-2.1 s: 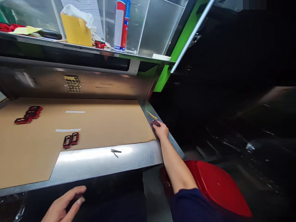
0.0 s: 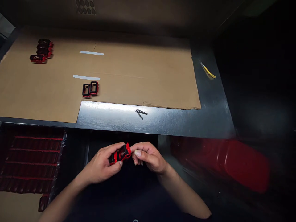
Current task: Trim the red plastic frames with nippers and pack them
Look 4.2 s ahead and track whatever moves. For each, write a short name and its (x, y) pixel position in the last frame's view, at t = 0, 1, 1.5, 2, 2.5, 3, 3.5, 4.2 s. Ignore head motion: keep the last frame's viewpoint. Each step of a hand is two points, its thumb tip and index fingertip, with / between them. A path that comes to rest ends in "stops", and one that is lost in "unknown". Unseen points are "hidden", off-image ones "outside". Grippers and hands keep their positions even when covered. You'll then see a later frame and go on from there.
small metal nippers: (141, 113) (141, 113) (141, 113) (141, 113) (141, 113) (141, 113) (141, 113) (137, 160)
left hand: (121, 161)/(126, 145) (125, 162)/(119, 135) (122, 158)/(120, 137) (123, 158)/(122, 138) (121, 156)/(113, 143) (126, 164)/(116, 136) (122, 162)/(123, 140) (127, 168)/(125, 141)
right hand: (135, 151)/(127, 155) (123, 162)/(122, 161) (131, 156)/(127, 145) (121, 160)/(124, 149) (125, 158)/(124, 146) (127, 151)/(123, 148) (127, 140)/(131, 136) (137, 167)/(136, 166)

